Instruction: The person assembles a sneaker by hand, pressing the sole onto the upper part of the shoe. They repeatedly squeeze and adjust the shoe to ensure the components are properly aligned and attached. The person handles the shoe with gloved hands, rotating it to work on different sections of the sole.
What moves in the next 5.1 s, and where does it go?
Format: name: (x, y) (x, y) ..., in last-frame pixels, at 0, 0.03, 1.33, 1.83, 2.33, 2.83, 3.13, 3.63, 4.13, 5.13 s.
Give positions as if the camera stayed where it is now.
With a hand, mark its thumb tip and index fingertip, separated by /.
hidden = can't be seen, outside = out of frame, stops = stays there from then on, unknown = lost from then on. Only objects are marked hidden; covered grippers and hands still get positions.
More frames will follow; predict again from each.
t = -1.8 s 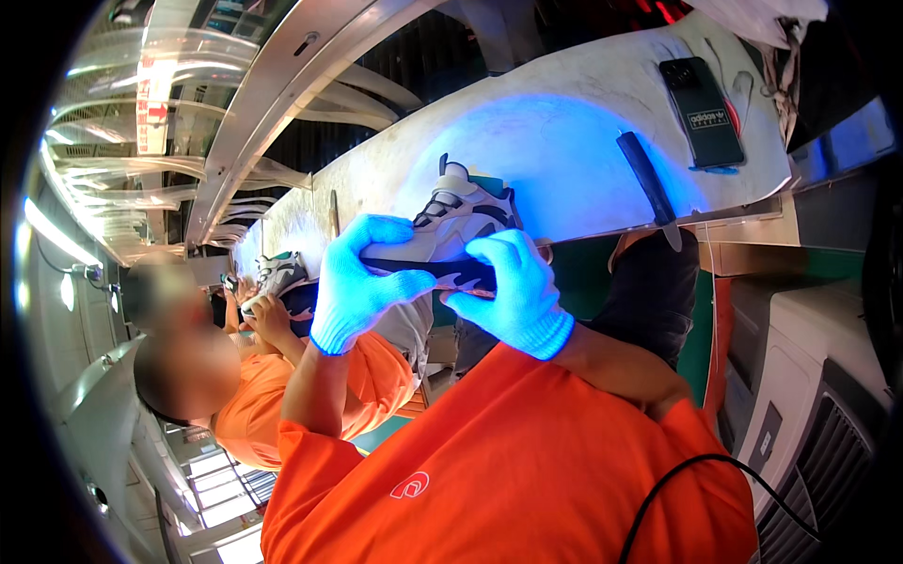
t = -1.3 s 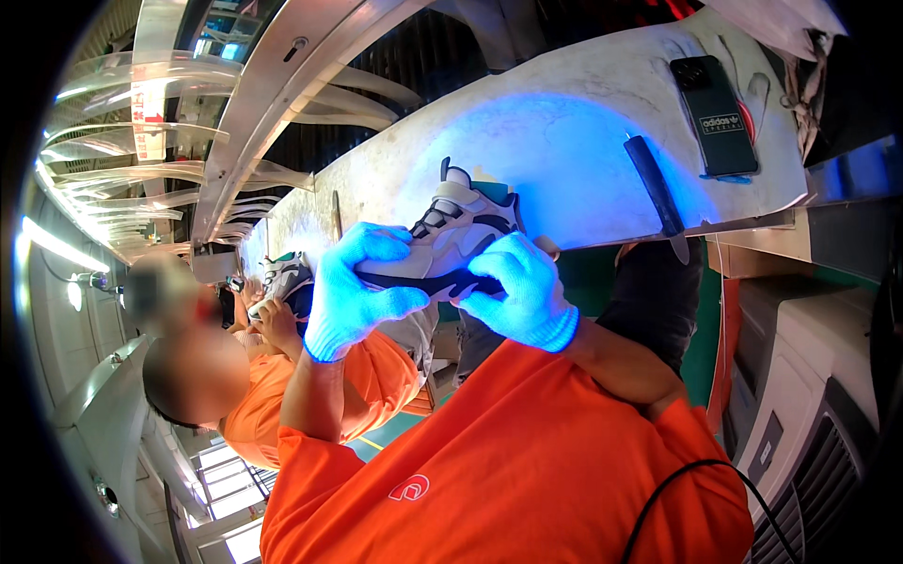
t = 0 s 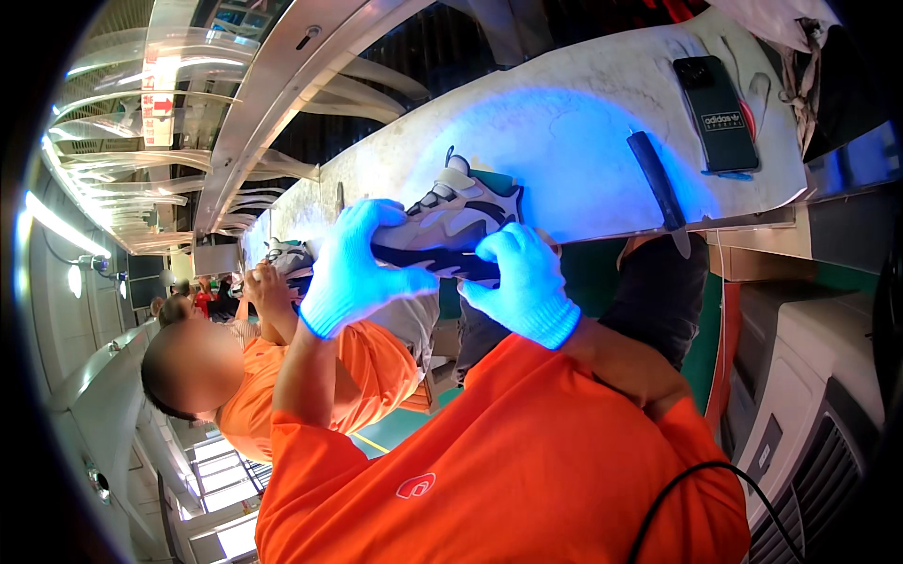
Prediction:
white sneaker with black sole: (451, 226) (452, 227) (447, 235) (446, 236) (436, 234) (443, 238) (445, 240) (444, 243) (448, 233) (446, 222)
left hand: (430, 279)/(402, 222) (430, 286)/(404, 226) (408, 295)/(405, 235) (413, 298)/(406, 237) (350, 221)/(376, 227) (434, 293)/(385, 225) (435, 290)/(389, 232) (436, 282)/(397, 236) (436, 266)/(403, 232) (441, 255)/(402, 223)
right hand: (468, 282)/(486, 249) (471, 283)/(491, 251) (470, 280)/(473, 220) (474, 280)/(479, 208) (464, 273)/(458, 211) (466, 285)/(454, 229) (468, 287)/(447, 237) (469, 287)/(447, 239) (475, 282)/(463, 216) (463, 273)/(455, 198)

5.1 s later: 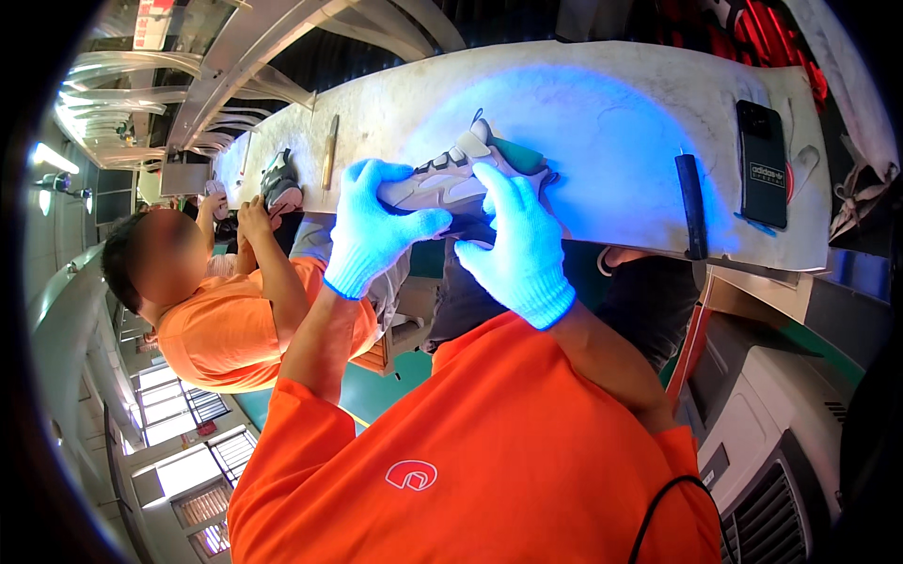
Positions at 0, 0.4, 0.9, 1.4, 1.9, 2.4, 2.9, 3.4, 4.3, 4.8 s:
white sneaker with black sole: (459, 186) (456, 188) (453, 192) (443, 211) (447, 203) (450, 200) (458, 193) (458, 190) (476, 217) (564, 205)
left hand: (444, 221)/(405, 175) (430, 217)/(413, 176) (446, 234)/(437, 184) (430, 177)/(429, 183) (408, 246)/(404, 185) (419, 241)/(408, 188) (427, 225)/(412, 180) (433, 216)/(414, 185) (442, 264)/(420, 177) (526, 295)/(526, 251)
right hand: (465, 246)/(480, 164) (460, 239)/(466, 163) (457, 242)/(466, 167) (472, 254)/(483, 179) (477, 260)/(478, 195) (478, 261)/(477, 193) (471, 252)/(484, 175) (472, 252)/(479, 204) (510, 269)/(568, 190) (565, 263)/(596, 194)

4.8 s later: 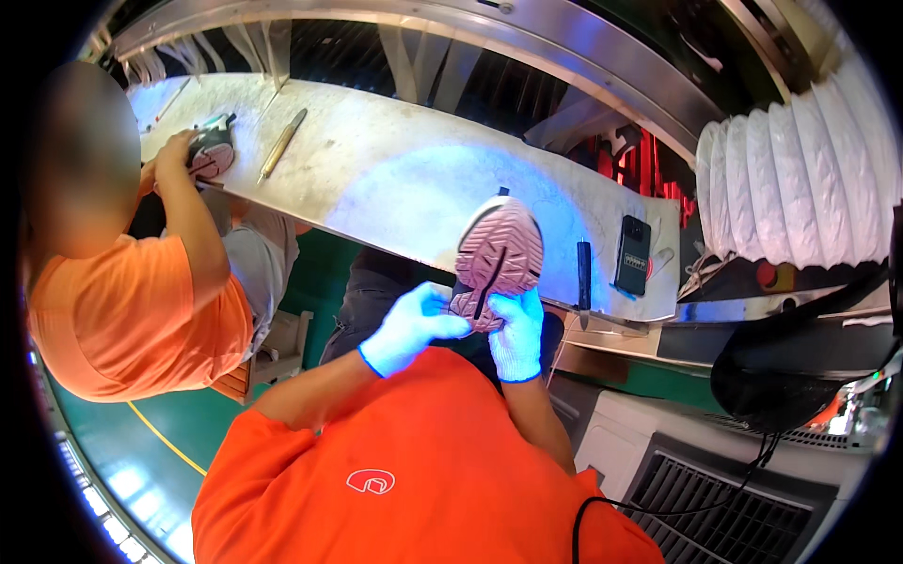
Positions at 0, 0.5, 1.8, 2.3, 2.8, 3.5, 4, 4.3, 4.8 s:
white sneaker with black sole: (498, 258) (513, 289) (501, 292) (503, 299) (504, 308) (456, 255) stops
left hand: (464, 321)/(457, 289) (489, 339)/(470, 308) (498, 363)/(485, 330) (512, 374)/(500, 326) (483, 352)/(472, 315) (448, 296)/(441, 273) (465, 287)/(451, 264) (466, 295)/(451, 280) (463, 293)/(447, 275)
right hand: (489, 302)/(513, 257) (525, 345)/(558, 273) (477, 369)/(519, 317) (485, 369)/(512, 327) (509, 351)/(536, 309) (484, 300)/(496, 256) (491, 288)/(500, 236) (491, 288)/(501, 232) (488, 292)/(494, 236)

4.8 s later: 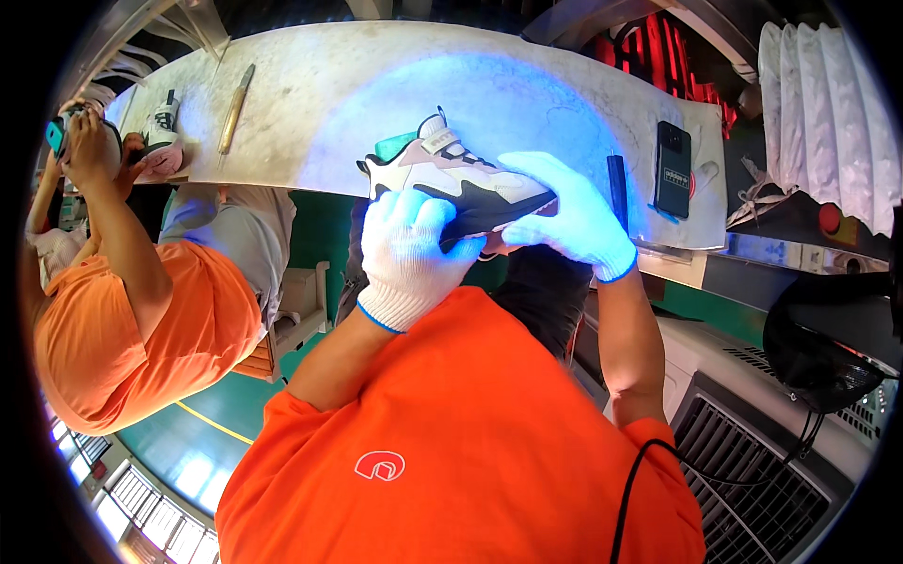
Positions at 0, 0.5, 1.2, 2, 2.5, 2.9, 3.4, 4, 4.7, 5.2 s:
white sneaker with black sole: (454, 183) (449, 182) (448, 176) (489, 172) (553, 141) (566, 137) (588, 168) (576, 170) (604, 187) (613, 200)
left hand: (472, 236)/(448, 219) (472, 234)/(456, 199) (473, 235)/(456, 197) (446, 192)/(470, 107) (528, 180)/(531, 93) (539, 170)/(532, 85) (554, 218)/(548, 111) (537, 213)/(539, 114) (553, 211)/(562, 133) (559, 215)/(569, 154)
right hand: (502, 233)/(501, 161) (496, 225)/(500, 165) (481, 222)/(501, 167) (563, 109)/(524, 114) (638, 176)/(605, 96) (626, 196)/(614, 85) (622, 256)/(622, 103) (592, 239)/(608, 121) (656, 248)/(638, 125) (656, 222)/(657, 144)

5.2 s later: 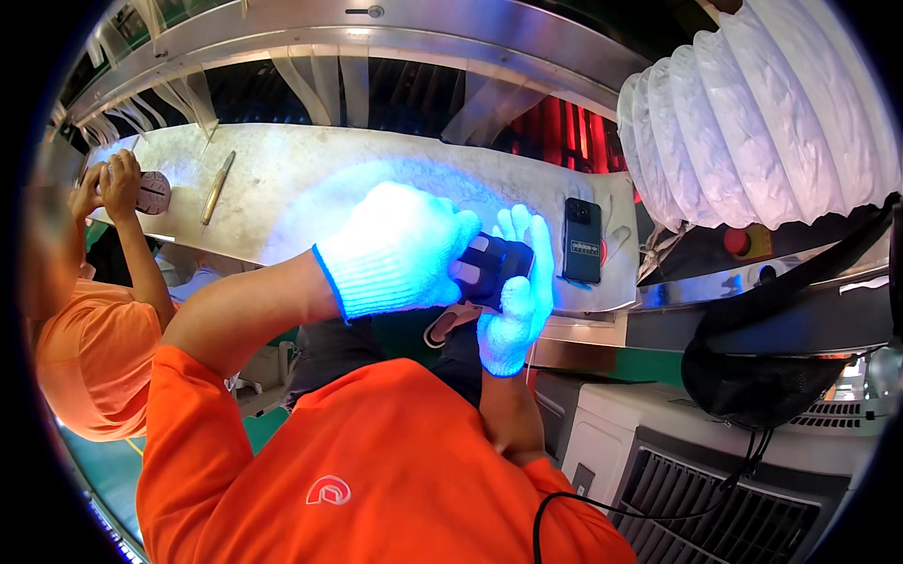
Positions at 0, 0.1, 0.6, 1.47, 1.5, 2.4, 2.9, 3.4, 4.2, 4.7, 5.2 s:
white sneaker with black sole: (490, 269) (492, 272) (463, 305) (443, 297) (440, 296) (355, 255) (346, 264) (346, 266) (351, 280) (404, 314) (347, 245)
black-handled blade tool: (527, 281) (527, 281) (527, 281) (527, 281) (527, 281) (455, 255) (388, 228) (398, 237) (385, 258) (442, 267) (405, 222)
left hand: (443, 286)/(454, 236) (445, 287)/(458, 239) (439, 343)/(450, 286) (427, 351)/(437, 302) (423, 350)/(434, 300) (345, 324)/(322, 218) (356, 344)/(335, 222) (363, 338)/(345, 221) (372, 347)/(360, 235) (412, 369)/(410, 279) (354, 327)/(347, 211)
right hand: (520, 281)/(535, 217) (522, 282)/(538, 223) (509, 347)/(516, 261) (476, 328)/(489, 281) (466, 330)/(487, 280) (482, 202)/(468, 189) (444, 151)/(409, 156) (452, 163)/(414, 165) (455, 167)/(410, 170) (480, 189)/(445, 194) (450, 153)/(412, 158)

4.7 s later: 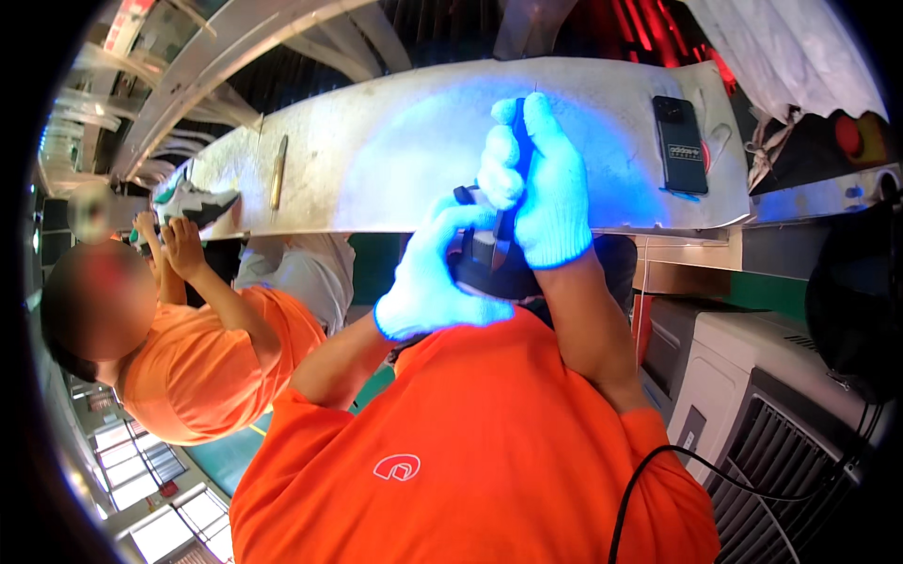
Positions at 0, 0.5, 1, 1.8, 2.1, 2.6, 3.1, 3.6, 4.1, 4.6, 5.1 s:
white sneaker with black sole: (487, 251) (408, 187) (401, 185) (390, 189) (393, 196) (398, 193) (396, 189) (393, 190) (401, 183) (395, 188) (405, 187)
black-handled blade tool: (515, 190) (457, 147) (453, 147) (439, 153) (444, 155) (451, 149) (447, 150) (443, 152) (450, 153) (429, 156) (474, 159)
left hand: (503, 312)/(488, 211) (432, 273)/(398, 150) (413, 273)/(373, 162) (400, 244)/(370, 181) (389, 235)/(365, 182) (386, 232)/(367, 178) (398, 233)/(372, 163) (400, 230)/(374, 164) (411, 223)/(372, 159) (408, 225)/(372, 162) (416, 235)/(371, 165)
right hand: (544, 93)/(503, 107) (497, 60)/(453, 75) (495, 69)/(458, 79) (480, 77)/(444, 91) (475, 80)/(443, 97) (474, 77)/(440, 92) (467, 77)/(436, 90) (462, 80)/(433, 98) (467, 84)/(437, 99) (434, 85)/(408, 105) (447, 186)/(456, 128)

